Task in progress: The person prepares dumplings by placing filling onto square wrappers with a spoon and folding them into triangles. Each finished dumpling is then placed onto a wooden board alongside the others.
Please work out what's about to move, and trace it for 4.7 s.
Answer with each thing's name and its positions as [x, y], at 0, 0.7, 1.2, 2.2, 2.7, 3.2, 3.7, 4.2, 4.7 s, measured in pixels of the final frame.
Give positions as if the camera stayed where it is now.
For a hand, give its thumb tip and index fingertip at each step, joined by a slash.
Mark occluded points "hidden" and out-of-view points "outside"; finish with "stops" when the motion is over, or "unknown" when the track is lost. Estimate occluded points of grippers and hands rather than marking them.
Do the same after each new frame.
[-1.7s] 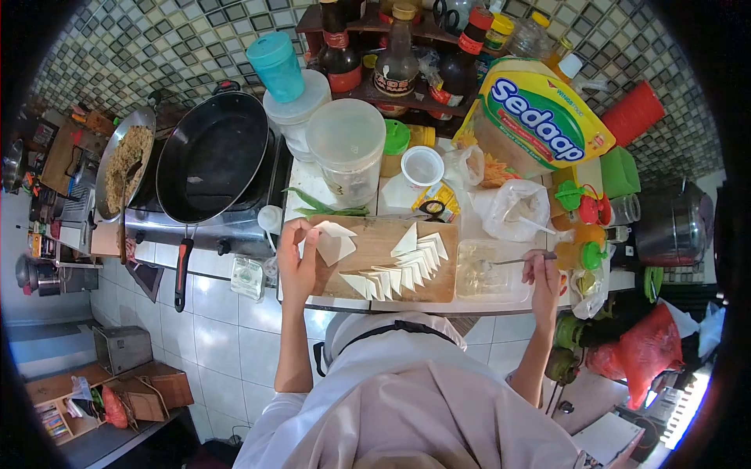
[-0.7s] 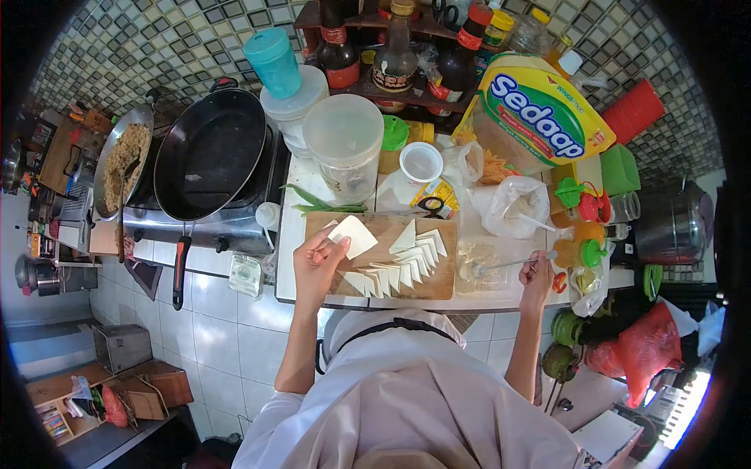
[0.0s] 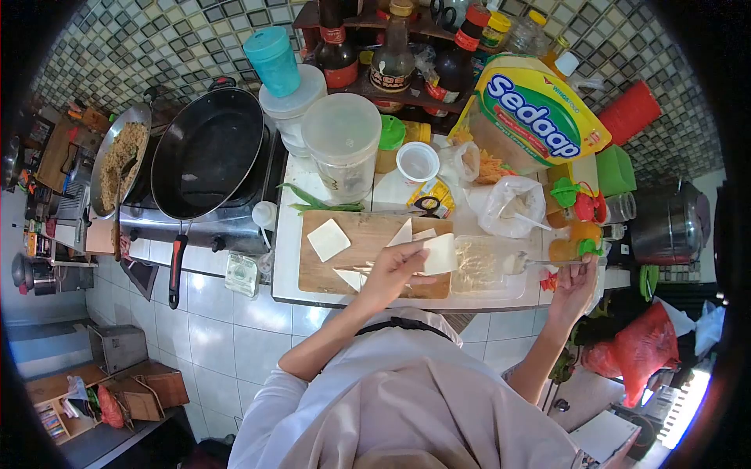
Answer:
metal spoon: [552, 264] [506, 276] [511, 288] [509, 282] [543, 264] [520, 263] [517, 271] stops
square dumpling wrapper: [439, 254] [452, 256] [449, 252] [444, 248] [443, 246] [414, 223] [428, 235] [426, 242] [419, 238]
left hand: [424, 252]/[438, 251] [437, 252]/[445, 266] [434, 247]/[444, 260] [426, 247]/[441, 243] [425, 244]/[439, 243] [392, 230]/[407, 221] [395, 239]/[418, 228] [395, 244]/[417, 229] [420, 253]/[428, 235]
right hand: [597, 257]/[585, 259] [562, 310]/[544, 292] [553, 333]/[539, 307] [551, 332]/[537, 315] [596, 294]/[577, 283] [540, 267]/[543, 262] [450, 263]/[448, 258] [429, 266]/[427, 261] [431, 247]/[441, 241]

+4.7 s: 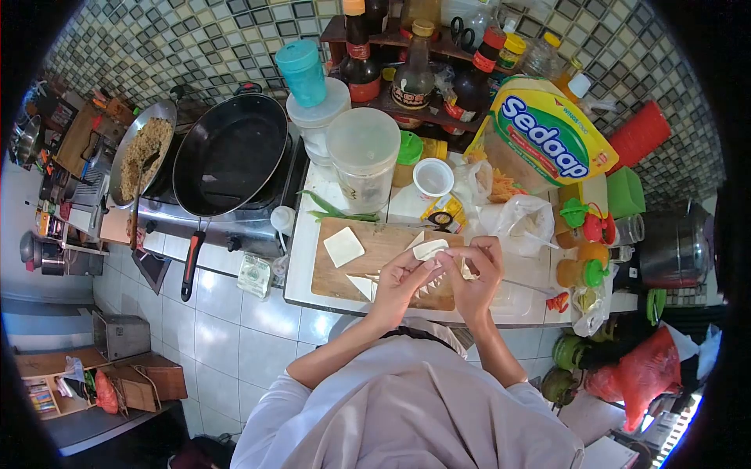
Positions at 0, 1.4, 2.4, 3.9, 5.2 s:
square dumpling wrapper: [431, 250] [426, 267] [442, 257] [380, 269] [380, 269]
left hand: [430, 263]/[439, 247] [411, 257]/[426, 259] [363, 251]/[356, 229] [353, 252]/[343, 236] [339, 233]/[337, 228]
right hand: [441, 258]/[451, 253] [434, 261]/[437, 259] [425, 249]/[429, 245] [543, 290]/[556, 279] [551, 272]/[537, 275]

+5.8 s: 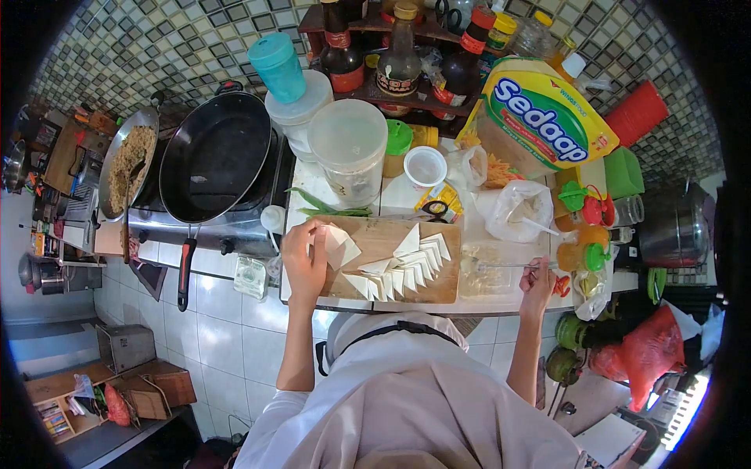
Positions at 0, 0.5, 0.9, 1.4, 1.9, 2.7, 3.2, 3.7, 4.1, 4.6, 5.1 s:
metal spoon: [516, 266] [541, 265] [566, 271] [551, 274] [557, 281] [531, 288] [534, 287] [543, 258] [542, 262] [537, 270] [542, 279]
square dumpling wrapper: [337, 242] [393, 256] [489, 268] [500, 269] [492, 266] [483, 253] [484, 252] [483, 250] [484, 252] [469, 243] [454, 232]
left hand: [325, 232]/[323, 227] [378, 250]/[382, 235] [478, 272]/[488, 253] [485, 279]/[494, 256] [476, 277]/[488, 252] [474, 267]/[486, 243] [475, 267]/[485, 243] [470, 267]/[480, 239] [473, 269]/[483, 242] [458, 262]/[467, 234] [439, 251]/[450, 221]
right hand: [547, 257]/[534, 264] [576, 264]/[566, 265] [611, 271]/[602, 272] [605, 266]/[588, 269] [612, 294]/[590, 285] [574, 335]/[557, 306] [572, 324]/[558, 301] [589, 264]/[573, 263] [590, 264]/[577, 264] [586, 269]/[575, 268] [540, 263]/[547, 257]

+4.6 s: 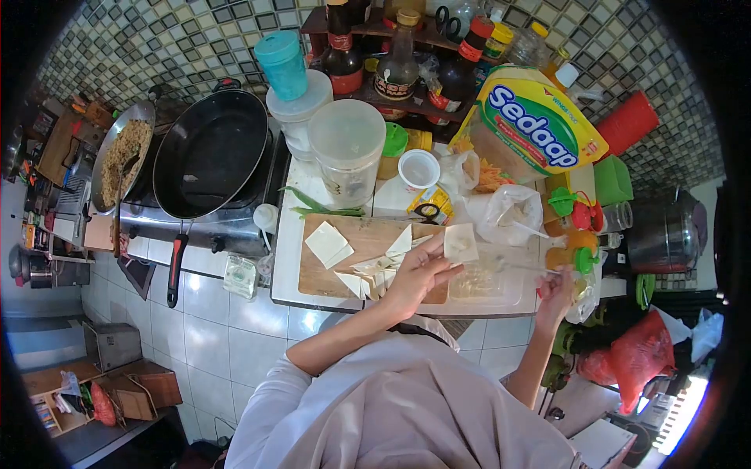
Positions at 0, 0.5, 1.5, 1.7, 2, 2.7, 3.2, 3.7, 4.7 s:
square dumpling wrapper: [461, 243] [447, 231] [458, 236] [459, 236] [457, 236] [446, 247] [445, 248] [442, 249] [446, 257]
left hand: [451, 261]/[459, 235] [433, 250]/[443, 221] [413, 245]/[446, 225] [415, 245]/[446, 224] [415, 248]/[448, 225] [447, 264]/[448, 237] [441, 259]/[445, 238] [437, 256]/[440, 238] [426, 250]/[443, 246]
right hand: [576, 271]/[564, 270] [530, 265]/[537, 258] [458, 267]/[456, 255] [461, 267]/[456, 256] [458, 265]/[455, 257] [458, 246]/[465, 241] [458, 243]/[466, 240] [456, 241]/[459, 237] [459, 254]/[460, 252]

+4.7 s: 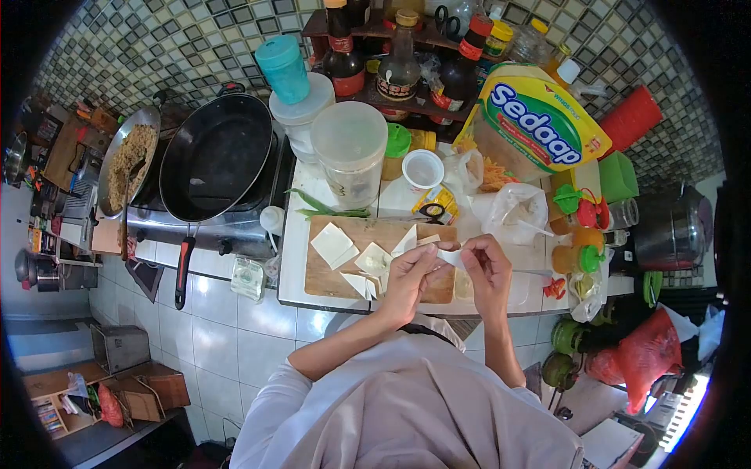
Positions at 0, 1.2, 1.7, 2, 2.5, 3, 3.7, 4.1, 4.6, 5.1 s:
square dumpling wrapper: [451, 257] [457, 247] [441, 250] [422, 245] [383, 246] [382, 254] hidden hidden hidden hidden
left hand: [430, 250]/[447, 245] [432, 268]/[433, 258] [369, 249]/[364, 238] [373, 254]/[369, 247] [378, 270]/[378, 256] [384, 282]/[377, 262] [381, 275]/[377, 263] [348, 260]/[349, 252] [359, 256]/[358, 249] [361, 254]/[358, 248]
right hand: [463, 253]/[464, 252] [471, 243]/[470, 242] [449, 245]/[451, 245] [435, 243]/[439, 242] [393, 246]/[398, 242] [387, 255]/[390, 250] [388, 257]/[388, 252] [389, 266]/[386, 261] [387, 281]/[387, 268] [392, 279]/[393, 258]

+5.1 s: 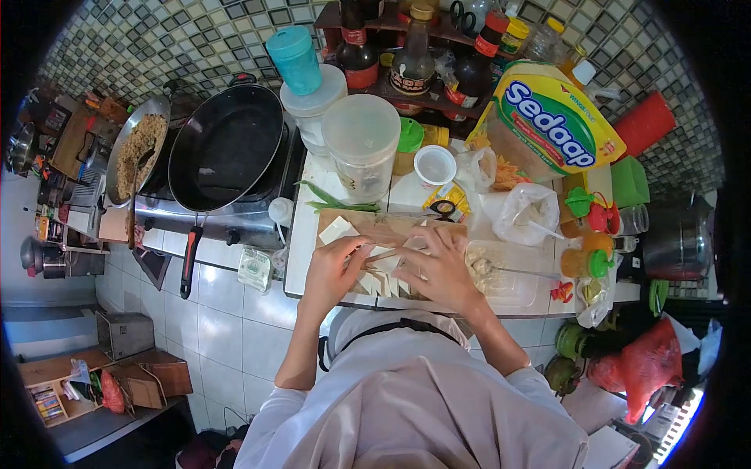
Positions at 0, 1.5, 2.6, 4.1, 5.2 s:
square dumpling wrapper: hidden hidden [409, 258] [383, 254] [385, 256]
left hand: [369, 249]/[367, 243] [393, 267]/[391, 245] [396, 269]/[394, 260] [339, 245]/[329, 224] [339, 245]/[326, 229]
right hand: [400, 276]/[402, 254] [400, 260]/[404, 254] [403, 267]/[406, 257] [402, 257]/[391, 248] [437, 250]/[417, 241]

